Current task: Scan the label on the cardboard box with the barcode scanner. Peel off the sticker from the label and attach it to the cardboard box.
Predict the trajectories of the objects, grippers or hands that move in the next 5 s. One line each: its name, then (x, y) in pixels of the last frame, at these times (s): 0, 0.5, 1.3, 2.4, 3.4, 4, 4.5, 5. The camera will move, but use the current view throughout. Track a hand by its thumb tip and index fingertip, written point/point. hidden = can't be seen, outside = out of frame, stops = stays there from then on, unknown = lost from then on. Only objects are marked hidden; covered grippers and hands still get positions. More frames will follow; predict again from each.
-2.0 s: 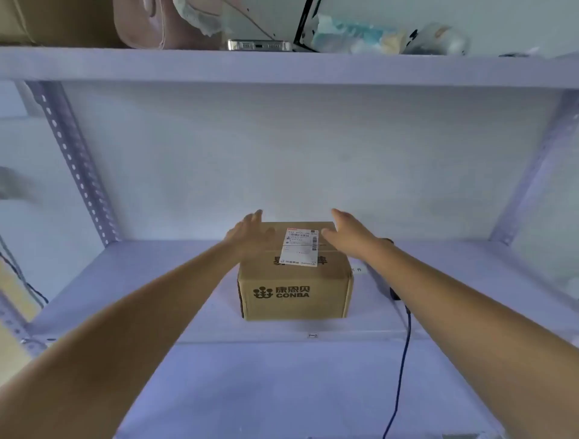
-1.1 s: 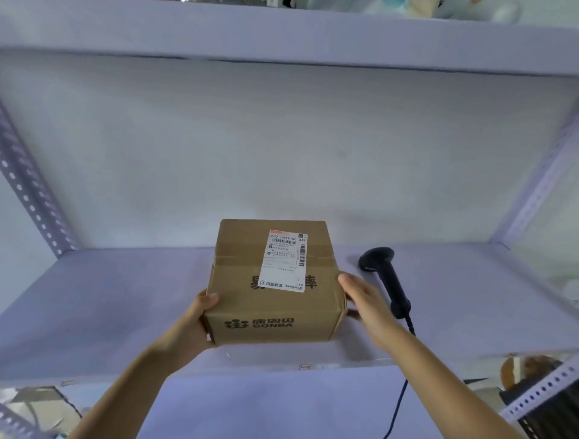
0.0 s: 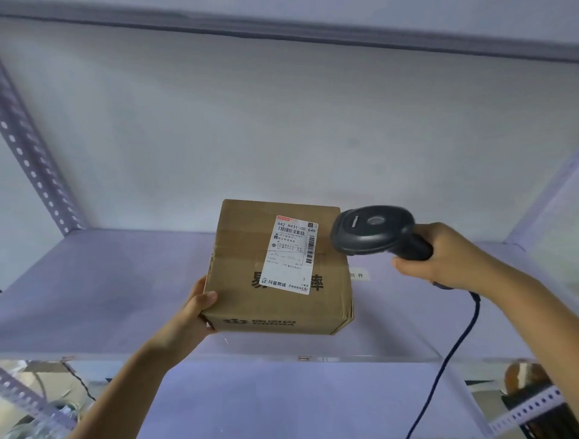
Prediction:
black barcode scanner: (391, 239) (369, 251) (369, 252) (396, 269) (394, 262) stops
left hand: (223, 299)/(234, 272) (222, 299)/(233, 271) (220, 298)/(231, 270) (220, 296)/(232, 273) (225, 280)/(240, 280) stops
right hand: (392, 259)/(386, 258) (379, 273)/(373, 272) (379, 273)/(375, 274) (387, 264)/(392, 269) (366, 278)/(352, 270) (368, 274)/(359, 276) (370, 270)/(357, 271) (369, 272)/(355, 270)

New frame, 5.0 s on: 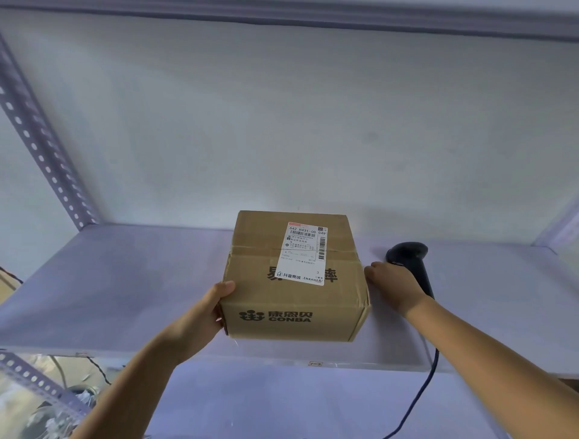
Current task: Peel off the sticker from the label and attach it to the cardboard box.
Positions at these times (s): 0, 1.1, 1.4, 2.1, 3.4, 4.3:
left hand: (233, 287)/(250, 282) (239, 277)/(232, 248) (298, 272)/(312, 278) (293, 284)/(304, 290) (298, 276)/(311, 285) (300, 271)/(314, 278)
right hand: (385, 274)/(371, 271) (329, 261)/(316, 258) (318, 265)/(307, 257) (314, 272)/(307, 262) (322, 269)/(315, 261) (322, 270)/(314, 260)

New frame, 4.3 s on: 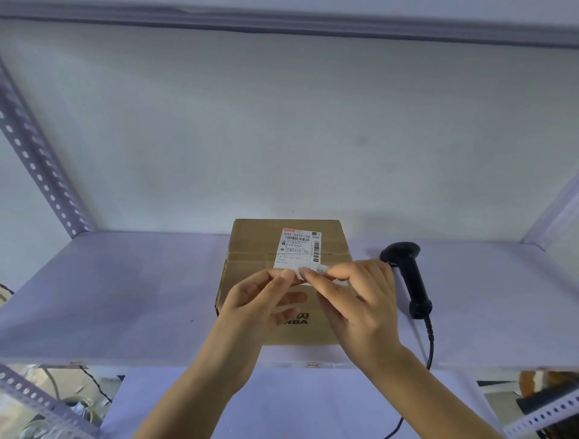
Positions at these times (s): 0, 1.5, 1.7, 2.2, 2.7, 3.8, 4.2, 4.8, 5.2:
white sticker with Chinese characters: (315, 273) (314, 280) (292, 287) (293, 282) (302, 257) (298, 269) (305, 259) (299, 221) (294, 216)
curled sticker backing paper: hidden hidden hidden (286, 291) (181, 289) (193, 315) stops
left hand: (296, 272)/(309, 278) (298, 284)/(309, 290) (288, 274)/(299, 282) (290, 288)/(296, 298) (179, 293)/(177, 301) (284, 268)/(302, 275) (284, 260)/(290, 267) (275, 217)/(278, 220) (278, 213)/(264, 206)
right hand: (317, 270)/(309, 261) (316, 279)/(305, 270) (296, 294)/(289, 269) (303, 282)/(295, 287) (324, 254)/(318, 256) (308, 265)/(308, 269) (299, 277)/(293, 270) (319, 224)/(317, 233) (310, 213)/(315, 225)

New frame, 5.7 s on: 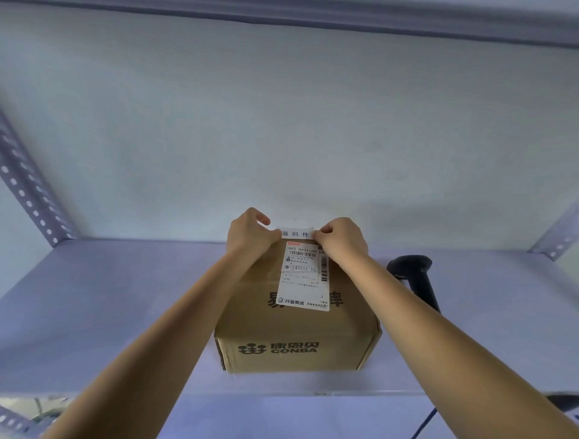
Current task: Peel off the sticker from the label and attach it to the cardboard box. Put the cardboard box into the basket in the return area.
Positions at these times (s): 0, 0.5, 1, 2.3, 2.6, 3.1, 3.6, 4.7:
brown cardboard box: (296, 302) (296, 302) (296, 302) (295, 309) (296, 312) (289, 345) (343, 402) outside
white sticker with Chinese characters: (296, 234) (298, 235) (297, 236) (297, 244) (296, 244) (298, 266) (362, 313) hidden
left hand: (278, 227)/(267, 222) (277, 232)/(267, 222) (299, 253)/(300, 230) (289, 358)/(232, 260) (286, 353)/(226, 261) outside/(226, 304) outside/(255, 336) outside
right hand: (315, 233)/(321, 245) (315, 229)/(319, 239) (309, 247)/(298, 226) (324, 349)/(336, 267) (325, 358)/(338, 268) outside/(379, 301) outside/(481, 397) unknown

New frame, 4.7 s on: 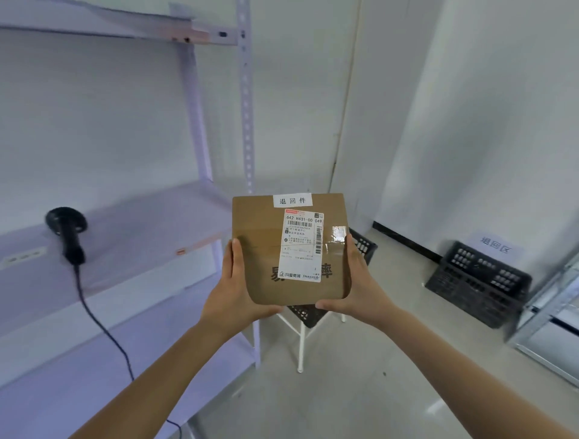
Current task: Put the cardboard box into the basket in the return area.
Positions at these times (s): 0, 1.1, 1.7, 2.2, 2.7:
brown cardboard box: (289, 249) (357, 200) (345, 184) (333, 221) (322, 255)
white sticker with Chinese characters: (292, 200) (361, 163) (348, 151) (328, 193) (315, 231)
left hand: (284, 306)/(230, 233) (367, 226)/(328, 188) (365, 204)/(333, 175) (353, 233)/(320, 215) (338, 262)/(309, 246)
right hand: (314, 304)/(346, 228) (384, 223)/(392, 179) (373, 200)/(373, 162) (360, 224)/(350, 195) (343, 258)/(337, 232)

